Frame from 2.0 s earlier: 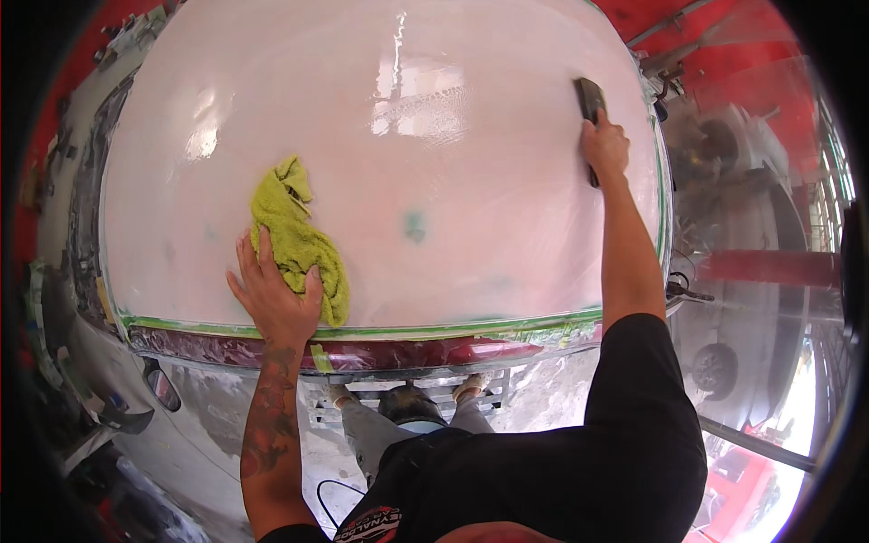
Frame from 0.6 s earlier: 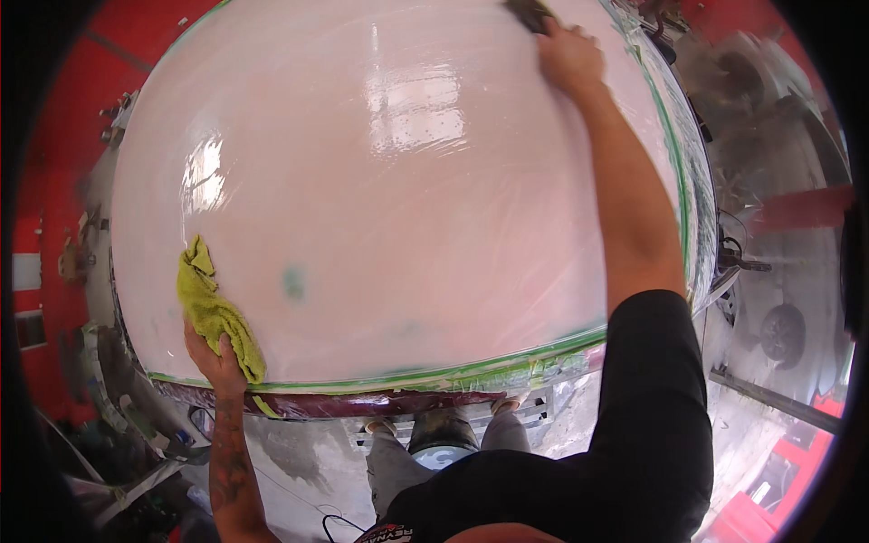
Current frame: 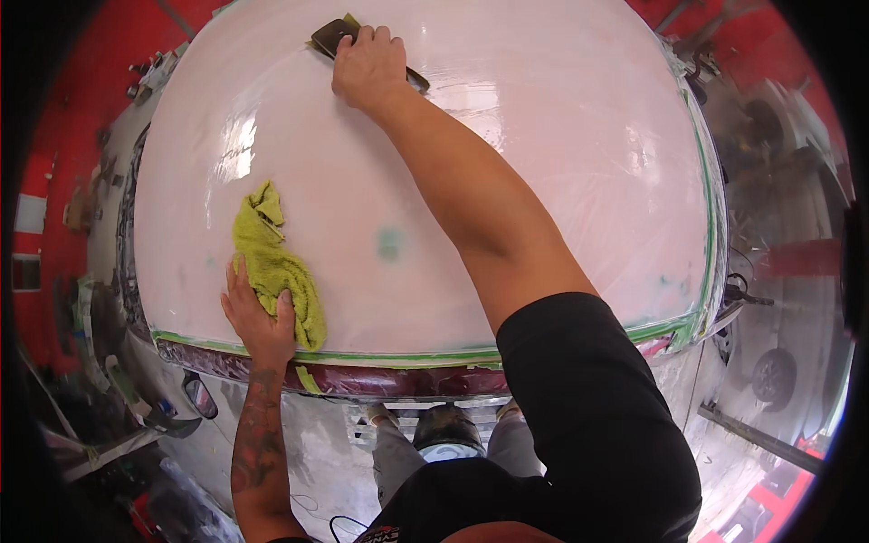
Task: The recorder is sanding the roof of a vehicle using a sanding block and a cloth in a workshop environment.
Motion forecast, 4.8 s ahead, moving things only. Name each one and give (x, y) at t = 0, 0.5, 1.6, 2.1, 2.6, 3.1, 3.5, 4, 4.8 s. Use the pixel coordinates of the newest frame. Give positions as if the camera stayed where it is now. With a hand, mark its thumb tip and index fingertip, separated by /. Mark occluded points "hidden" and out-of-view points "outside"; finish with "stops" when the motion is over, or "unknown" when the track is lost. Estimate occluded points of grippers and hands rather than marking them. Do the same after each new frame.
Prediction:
black sanding block with sandpaper: (364, 56) (688, 132) (643, 97) (383, 73) (609, 105) (478, 115) (638, 162) (639, 181) (673, 209)
right hand: (354, 47)/(365, 40) (684, 127)/(693, 129) (637, 88)/(649, 89) (374, 76)/(376, 57) (601, 102)/(621, 97) (466, 128)/(474, 96) (629, 164)/(647, 150) (629, 196)/(646, 171) (663, 215)/(680, 199)

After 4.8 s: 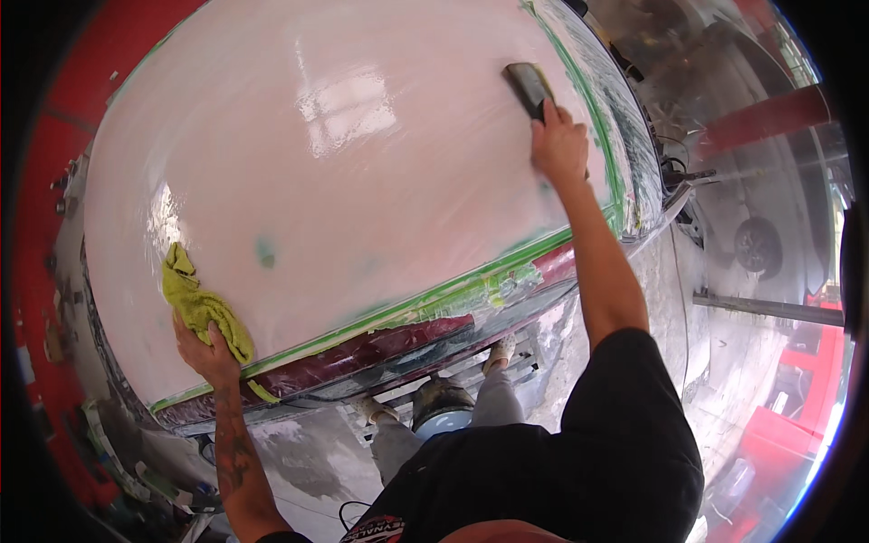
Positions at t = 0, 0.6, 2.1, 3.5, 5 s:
black sanding block with sandpaper: (545, 114) (519, 147) (495, 13) (523, 21) (298, 83)
left hand: (209, 323)/(176, 309) (201, 333)/(171, 320) (214, 340)/(179, 330) (221, 333)/(181, 319) (216, 322)/(178, 310)
right hand: (535, 124)/(549, 102) (519, 175)/(525, 138) (485, 14)/(496, 4) (506, 10)/(517, 6) (292, 96)/(292, 76)

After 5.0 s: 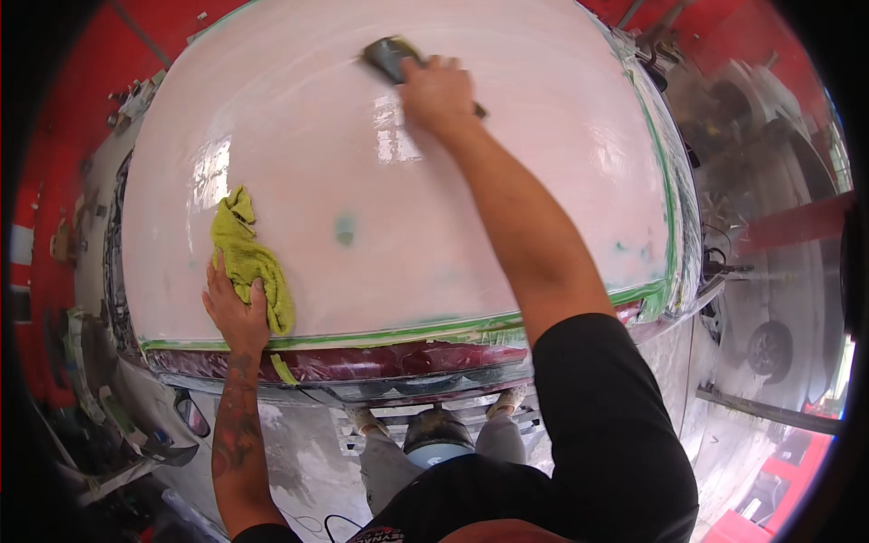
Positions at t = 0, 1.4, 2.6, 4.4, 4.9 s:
black sanding block with sandpaper: (418, 79) (400, 193) (627, 181) (631, 107) (630, 91)
left hand: (257, 282)/(220, 254) (266, 273)/(225, 244) (244, 280)/(215, 254) (240, 290)/(215, 266) (238, 297)/(206, 277)
right hand: (411, 88)/(413, 70) (396, 212)/(393, 175) (615, 194)/(631, 173) (624, 121)/(634, 107) (622, 98)/(630, 92)

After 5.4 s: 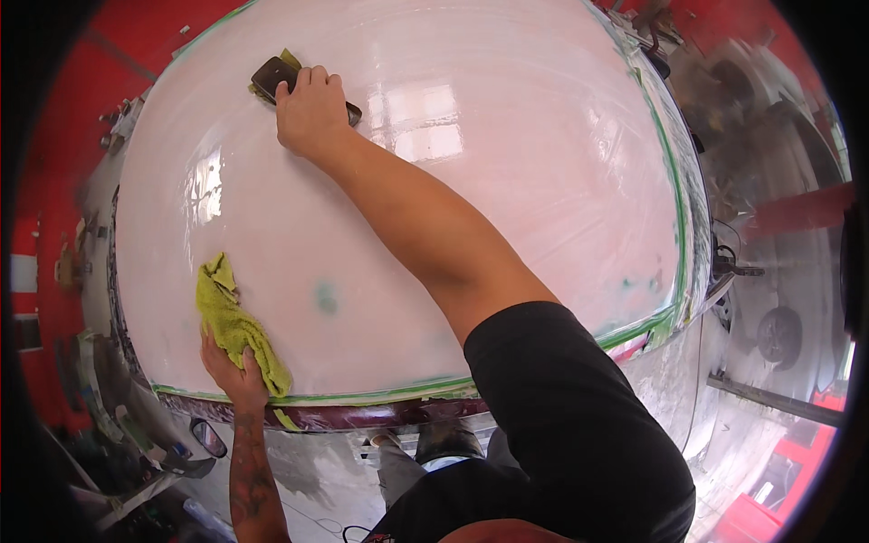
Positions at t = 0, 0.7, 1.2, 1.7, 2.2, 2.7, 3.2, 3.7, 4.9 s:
black sanding block with sandpaper: (301, 92) (506, 42) (375, 61) (532, 58) (396, 60) (529, 79) (437, 105) (480, 122) (342, 281)
left hand: (245, 346)/(209, 323) (261, 346)/(215, 320) (252, 341)/(210, 316) (267, 341)/(217, 313) (258, 339)/(212, 314) (267, 337)/(217, 311) (257, 330)/(212, 306) unknown
right hand: (301, 93)/(307, 78) (499, 45)/(511, 37) (368, 65)/(378, 59) (516, 60)/(534, 54) (396, 76)/(398, 56) (513, 91)/(531, 77) (434, 128)/(439, 95) (473, 143)/(486, 111) (359, 307)/(346, 267)

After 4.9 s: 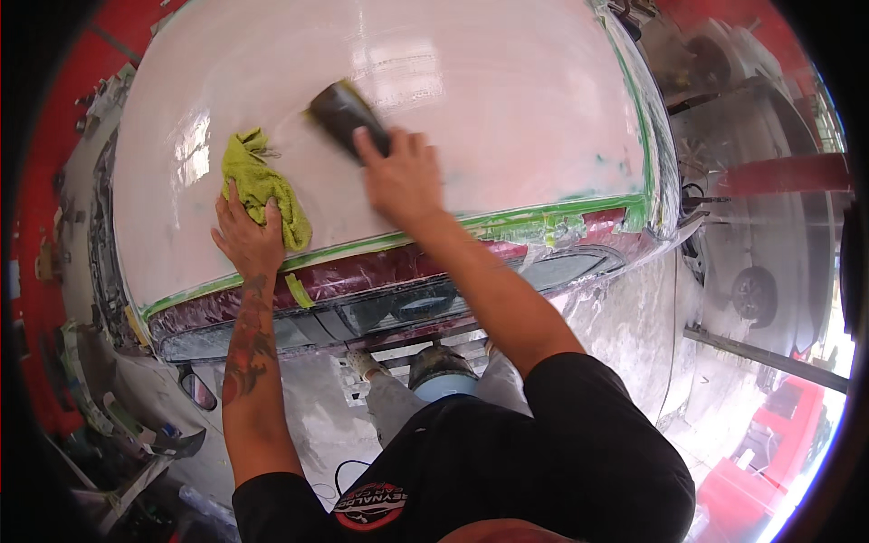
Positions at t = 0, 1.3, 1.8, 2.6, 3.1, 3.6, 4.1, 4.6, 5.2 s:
black sanding block with sandpaper: (369, 143) (602, 114) (632, 107) (620, 120) (578, 99) (439, 39) (618, 46) (313, 11) (562, 22)
left hand: (274, 199)/(232, 179) (255, 208)/(224, 187) (250, 211)/(222, 191) (241, 220)/(214, 202) (241, 224)/(211, 204) unknown
right hand: (382, 166)/(374, 131) (595, 135)/(605, 114) (619, 126)/(633, 113) (614, 137)/(626, 121) (580, 120)/(589, 94) (449, 52)/(451, 32) (612, 48)/(617, 45) (314, 9)/(315, 5) (557, 24)/(567, 20)

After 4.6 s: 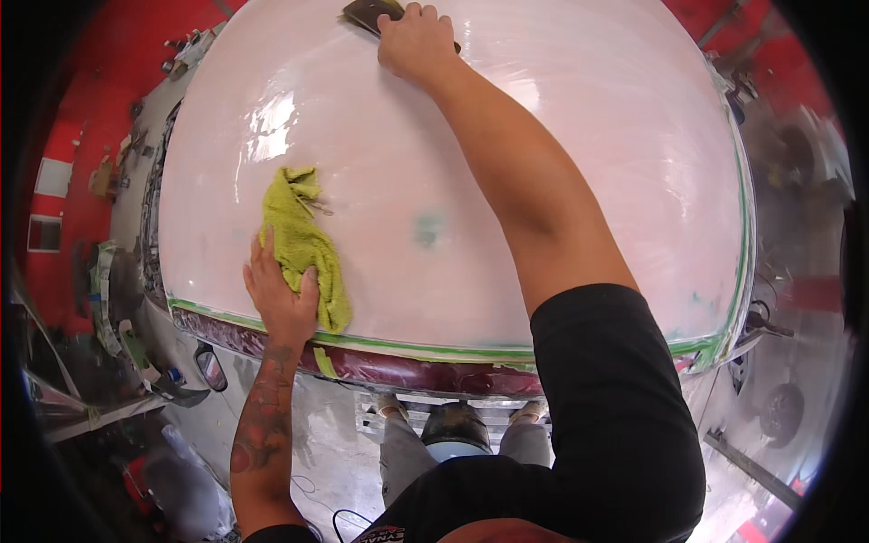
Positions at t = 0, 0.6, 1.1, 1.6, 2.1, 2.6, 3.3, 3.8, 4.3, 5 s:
black sanding block with sandpaper: (398, 27) (681, 100) (438, 51) (662, 122) (553, 125) (429, 213) (437, 243) (596, 252) (621, 259) (457, 240)
left hand: (311, 271)/(268, 231) (319, 270)/(273, 229) (314, 262)/(270, 223) (323, 263)/(275, 223) (319, 256)/(274, 220) (326, 254)/(279, 217) (324, 248)/(281, 212) unknown
right hand: (398, 26)/(402, 20) (676, 102)/(686, 98) (447, 67)/(447, 45) (643, 134)/(658, 120) (553, 157)/(560, 119) (443, 242)/(452, 194) (448, 279)/(463, 233) (575, 276)/(607, 246) (593, 287)/(621, 254) (466, 278)/(466, 232)

